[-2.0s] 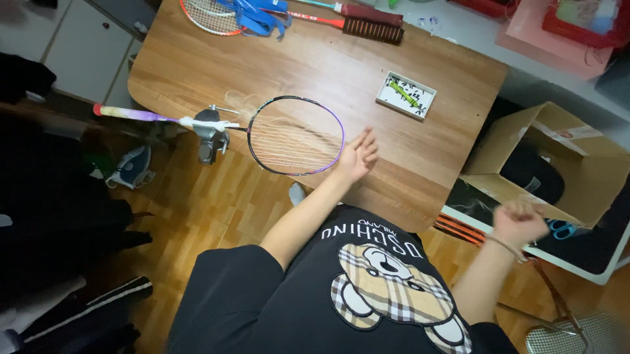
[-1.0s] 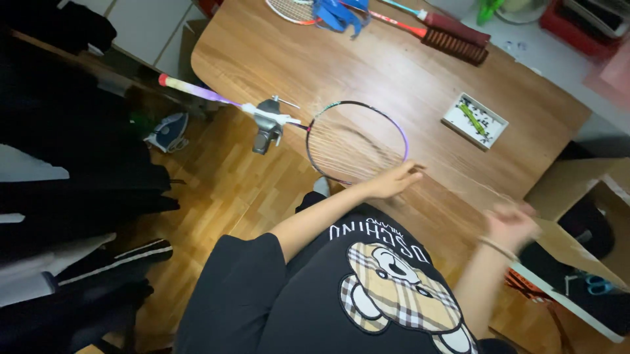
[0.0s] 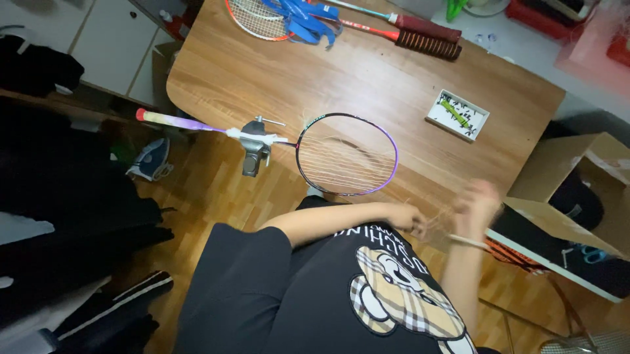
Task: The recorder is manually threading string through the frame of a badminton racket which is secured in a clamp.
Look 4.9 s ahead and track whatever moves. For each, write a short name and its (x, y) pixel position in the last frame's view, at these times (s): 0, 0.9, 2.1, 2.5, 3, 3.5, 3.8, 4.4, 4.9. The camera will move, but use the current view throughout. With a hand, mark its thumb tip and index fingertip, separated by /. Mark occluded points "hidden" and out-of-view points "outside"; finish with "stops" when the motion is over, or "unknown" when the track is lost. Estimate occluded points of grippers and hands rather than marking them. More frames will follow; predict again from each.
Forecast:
thin white racket string: (435, 218) (408, 172) (337, 138) (313, 127) (299, 122) (302, 127) (305, 116) (311, 118) (310, 125)
left hand: (418, 229)/(421, 232) (384, 170)/(391, 166) (238, 86)/(245, 97) (200, 89)/(205, 86) (192, 84)/(172, 63) (216, 98)/(220, 93) (264, 95)/(270, 87) (307, 122)/(304, 117) (302, 116)/(307, 118)
right hand: (479, 192)/(476, 189) (420, 156)/(412, 166) (444, 156)/(434, 166) (465, 157)/(453, 166) (469, 152)/(457, 162) (461, 155)/(450, 165) (459, 155)/(448, 165) (456, 160)/(445, 168) (455, 158)/(444, 168)

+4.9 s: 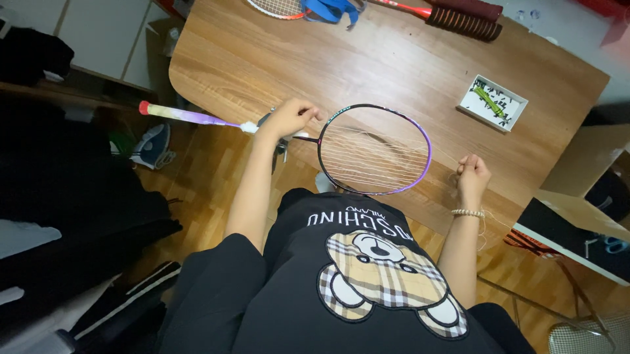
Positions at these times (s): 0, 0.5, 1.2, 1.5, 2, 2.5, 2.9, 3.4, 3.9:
left hand: (315, 112)/(319, 113) (320, 124)/(330, 125) (317, 119)/(314, 123) (314, 120)/(319, 119) (311, 111)/(308, 109) (308, 98)/(311, 86) (302, 111)/(307, 93) (296, 115)/(296, 98) (323, 132)/(326, 126)
right hand: (473, 152)/(461, 162) (472, 152)/(460, 162) (469, 152)/(456, 161) (466, 153)/(454, 162) (468, 153)/(456, 162) (471, 134)/(460, 139) (340, 126)/(340, 120) (326, 119)/(323, 119) (345, 111)/(341, 117)

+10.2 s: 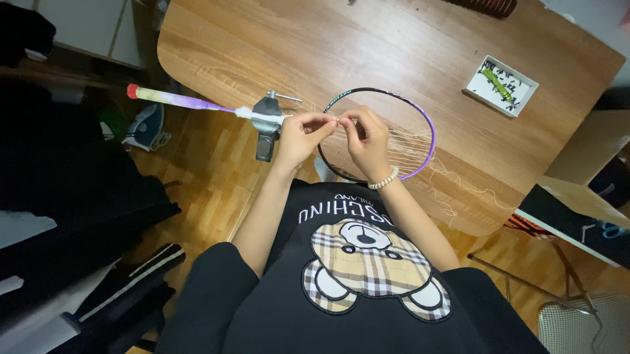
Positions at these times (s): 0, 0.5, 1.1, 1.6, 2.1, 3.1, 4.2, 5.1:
thin white racket string: (338, 120) (340, 120) (340, 121) (343, 125) (342, 127) (344, 133) (353, 131) (361, 127)
left hand: (334, 126)/(335, 119) (334, 123)/(334, 118) (335, 125)/(337, 118) (335, 127)/(336, 123) (334, 130)/(334, 126) (336, 135)/(338, 133) (351, 139)/(352, 129) (357, 134)/(355, 129)
right hand: (343, 119)/(345, 119) (344, 122)/(346, 120) (340, 125)/(344, 122) (342, 128)/(346, 124) (341, 132)/(346, 127) (343, 137)/(345, 133) (357, 135)/(357, 131) (370, 127)/(369, 127)

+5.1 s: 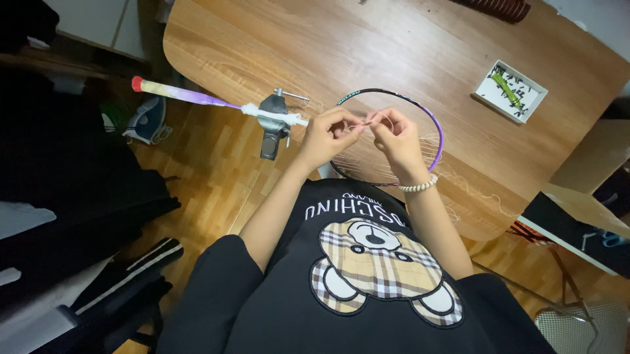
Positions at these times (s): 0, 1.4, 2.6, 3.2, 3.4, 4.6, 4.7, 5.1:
thin white racket string: (364, 123) (350, 120) (353, 124) (349, 116) (350, 122) stops
left hand: (360, 130)/(359, 125) (340, 122)/(344, 118) (342, 124)/(346, 121) (342, 123)/(342, 107) (344, 127)/(343, 113) (342, 130)/(345, 138) stops
right hand: (373, 123)/(373, 123) (354, 122)/(351, 121) (354, 120)/(356, 120) (350, 123)/(353, 118) (348, 125)/(353, 123) (358, 125)/(356, 128) (359, 125)/(356, 127) (354, 127)/(352, 126)

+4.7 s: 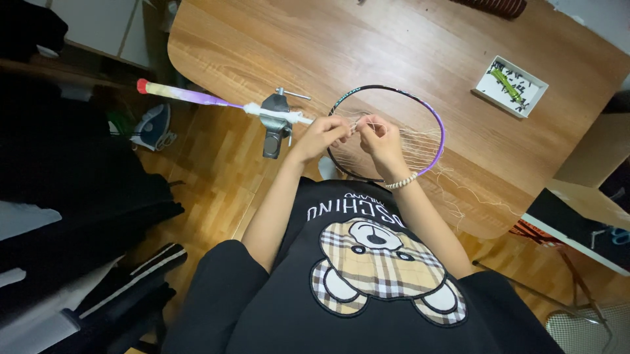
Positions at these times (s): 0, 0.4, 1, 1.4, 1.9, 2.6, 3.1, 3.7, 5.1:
thin white racket string: (354, 126) (353, 125) (353, 120) (357, 126) (355, 123) (352, 118) (338, 135) (362, 109) (471, 170)
left hand: (347, 129)/(348, 137) (345, 130)/(348, 135) (337, 120)/(344, 122) (349, 130)/(351, 134) (348, 134)/(351, 141) (347, 126)/(359, 119) (320, 110)/(333, 110) (275, 92)/(284, 97) (479, 218)/(484, 221)
right hand: (360, 125)/(358, 127) (356, 127)/(353, 126) (356, 124)/(353, 129) (357, 128)/(356, 132) (361, 124)/(357, 128) (355, 131)/(361, 129) (347, 157)/(346, 150) (442, 103)/(435, 107) (563, 183)/(549, 180)

